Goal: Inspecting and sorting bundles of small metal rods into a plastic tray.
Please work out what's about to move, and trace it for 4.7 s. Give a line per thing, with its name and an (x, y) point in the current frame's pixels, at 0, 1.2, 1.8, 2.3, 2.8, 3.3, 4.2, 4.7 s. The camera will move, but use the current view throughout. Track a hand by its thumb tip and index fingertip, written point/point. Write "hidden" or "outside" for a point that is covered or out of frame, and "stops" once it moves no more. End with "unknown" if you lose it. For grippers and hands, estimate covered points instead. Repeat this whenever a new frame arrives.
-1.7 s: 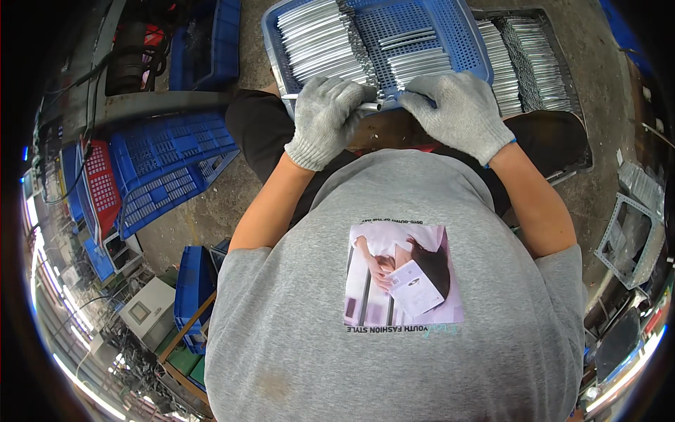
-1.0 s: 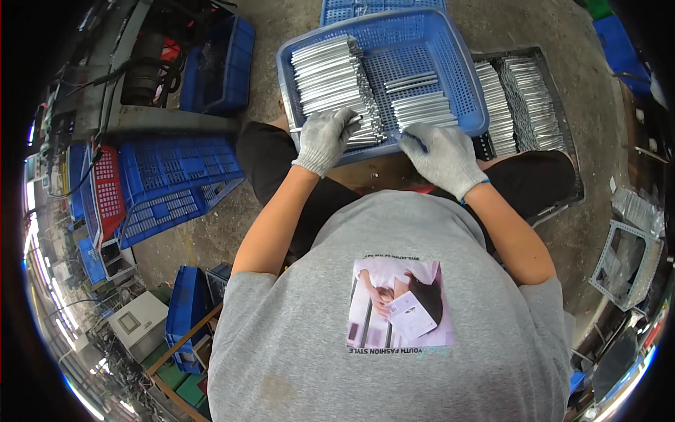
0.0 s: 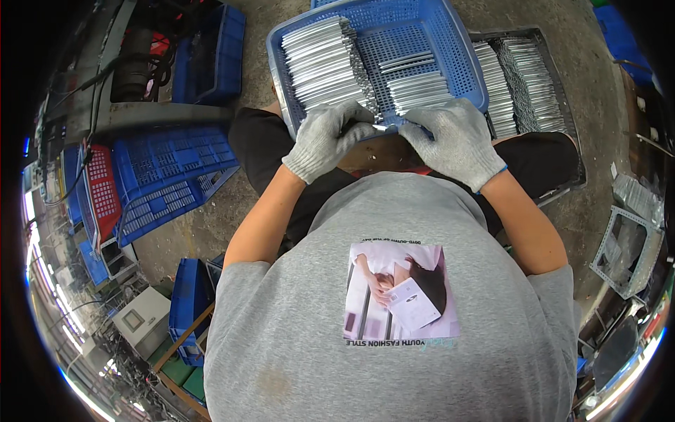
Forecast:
blue-handled deburring tool: (401, 124) (398, 127) (433, 103) (470, 67) (463, 52) (454, 50) (454, 54) (368, 120)
bundle of silver metal tubes: (413, 77) (413, 77) (413, 77) (413, 77) (414, 80) (411, 87) (328, 88) (296, 98)
silver metal tube: (348, 127) (346, 127) (334, 98) hidden hidden hidden hidden hidden
left hand: (365, 133)/(364, 124) (373, 135)/(365, 128) (344, 103)/(339, 96) (379, 86)/(379, 72) (405, 90)/(405, 66) (398, 86)/(401, 81) (341, 81)/(338, 91) (298, 79)/(305, 76)
right hand: (414, 127)/(415, 126) (411, 127)/(415, 132) (438, 109)/(444, 108) (475, 73)/(476, 70) (467, 61)/(467, 54) (460, 59)/(458, 48) (455, 61)/(455, 54) (370, 119)/(376, 120)

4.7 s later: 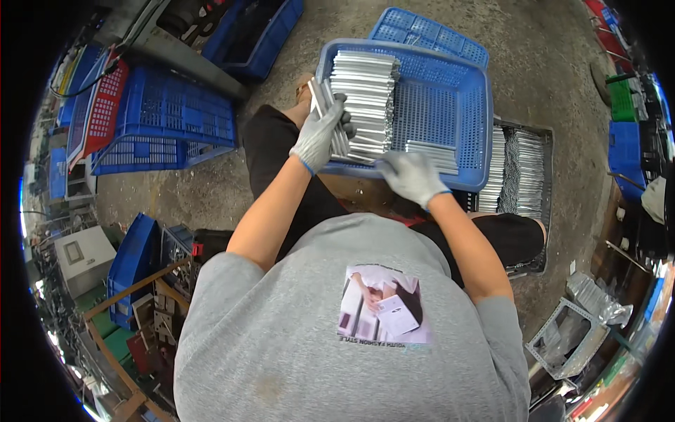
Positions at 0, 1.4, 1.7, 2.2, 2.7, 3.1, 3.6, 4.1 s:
blue-handled deburring tool: (380, 162) hidden (399, 86) (363, 118) (344, 164) (328, 178) (332, 186) (337, 184)
bundle of silver metal tubes: (330, 117) (308, 165) (297, 139) (303, 135) (274, 158) (271, 182) (278, 187) (282, 195)
left hand: (339, 101)/(344, 100) (311, 152)/(325, 142) (300, 120)/(312, 110) (322, 119)/(333, 104) (277, 172)/(288, 160) (275, 191)/(285, 176) (284, 193)/(293, 177) (291, 196)/(298, 178)
right hand: (382, 163)/(386, 165) (396, 66)/(389, 76) (402, 77)/(391, 86) (369, 113)/(348, 115) (351, 169)/(351, 165) (339, 182)/(344, 178) (343, 188)/(350, 190) (345, 185)/(349, 186)

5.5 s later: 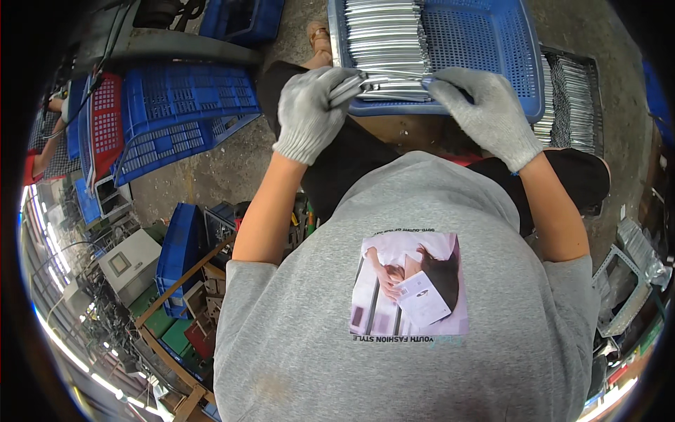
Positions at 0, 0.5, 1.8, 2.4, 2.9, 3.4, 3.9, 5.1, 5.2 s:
blue-handled deburring tool: (427, 81) (455, 99) (438, 113) (434, 113) (451, 94) (460, 105) (445, 119) (437, 111) (437, 117)
bundle of silver metal tubes: (343, 90) (390, 87) (375, 125) (371, 121) (387, 91) (389, 89) (384, 104) (385, 116) (383, 115)
left hand: (348, 93)/(354, 77) (390, 92)/(391, 83) (382, 126)/(392, 108) (381, 123)/(387, 108) (393, 97)/(393, 85) (393, 100)/(398, 87) (382, 117)/(394, 108) (393, 124)/(399, 109) (393, 122)/(399, 108)
right hand: (433, 94)/(435, 88) (461, 108)/(463, 102) (451, 119)/(452, 118) (445, 119)/(446, 119) (458, 104)/(460, 100) (467, 112)/(469, 107) (455, 121)/(456, 127) (452, 117)/(453, 117) (448, 120)/(451, 124)

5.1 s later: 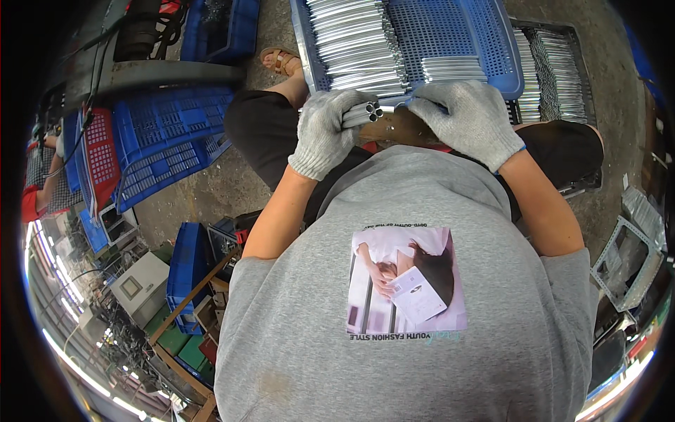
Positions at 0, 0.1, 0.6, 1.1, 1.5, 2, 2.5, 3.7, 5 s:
blue-handled deburring tool: (407, 101) (408, 107) (424, 86) (433, 93) (434, 98) (429, 105) (426, 103) (437, 89) (425, 97)
bundle of silver metal tubes: (356, 114) (355, 113) (367, 87) (368, 81) (376, 96) (377, 108) (381, 114) (367, 81) (378, 112)
left hand: (366, 121)/(369, 105) (366, 118)/(370, 104) (369, 96)/(371, 83) (370, 95)/(374, 81) (376, 102)/(388, 83) (393, 111)/(400, 90) (405, 119)/(400, 88) (373, 82)/(378, 67) (392, 111)/(390, 95)
right hand: (423, 105)/(426, 105) (419, 108)/(424, 112) (429, 93)/(432, 91) (444, 98)/(446, 92) (448, 102)/(453, 112) (443, 111)/(444, 107) (439, 110)/(443, 108) (445, 97)/(450, 92) (440, 102)/(444, 101)

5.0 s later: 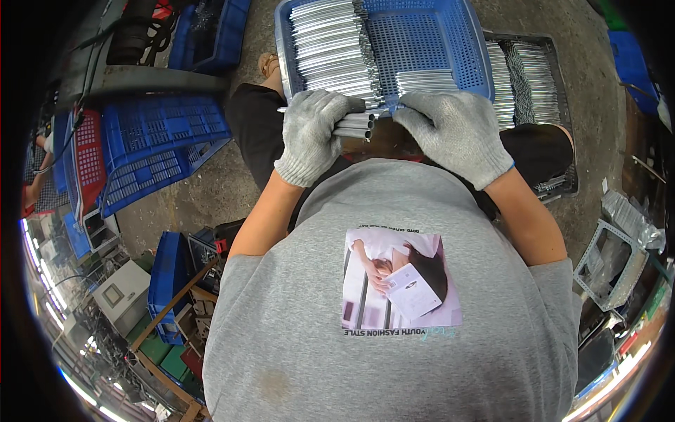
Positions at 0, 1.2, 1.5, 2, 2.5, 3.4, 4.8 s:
blue-handled deburring tool: (393, 110) (399, 97) (405, 104) (396, 106) (397, 113) (395, 116) (405, 107)
bundle of silver metal tubes: (349, 124) (347, 88) (344, 84) (337, 106) (342, 117) (345, 127) (345, 93)
left hand: (362, 124)/(360, 109) (345, 92)/(352, 81) (340, 86)/(345, 72) (338, 112)/(347, 103) (346, 125)/(356, 113) (335, 129)/(357, 111) (353, 105)/(350, 94)
right hand: (406, 115)/(411, 114) (409, 104)/(415, 105) (413, 108)/(422, 118) (407, 112)/(418, 123) (410, 119)/(416, 119) (408, 123)/(410, 125) (413, 113)/(423, 120)

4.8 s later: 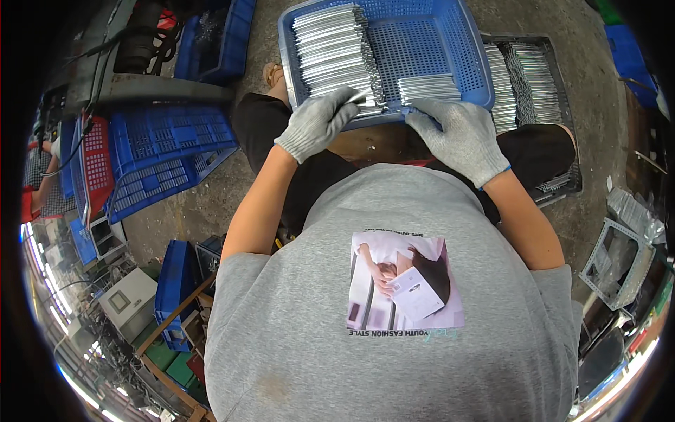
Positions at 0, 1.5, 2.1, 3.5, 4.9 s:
blue-handled deburring tool: (406, 111) (402, 113) (408, 103) (402, 125) (413, 100)
bundle of silver metal tubes: (348, 100) (355, 118) (346, 93) (354, 116) (343, 103)
left hand: (356, 111)/(353, 101) (366, 128)/(366, 114) (353, 100)/(349, 92) (372, 125)/(369, 113) (360, 104)/(355, 95)
right hand: (414, 116)/(425, 124) (412, 121)/(419, 124) (413, 105)/(421, 112) (410, 128)/(422, 135) (416, 105)/(420, 109)

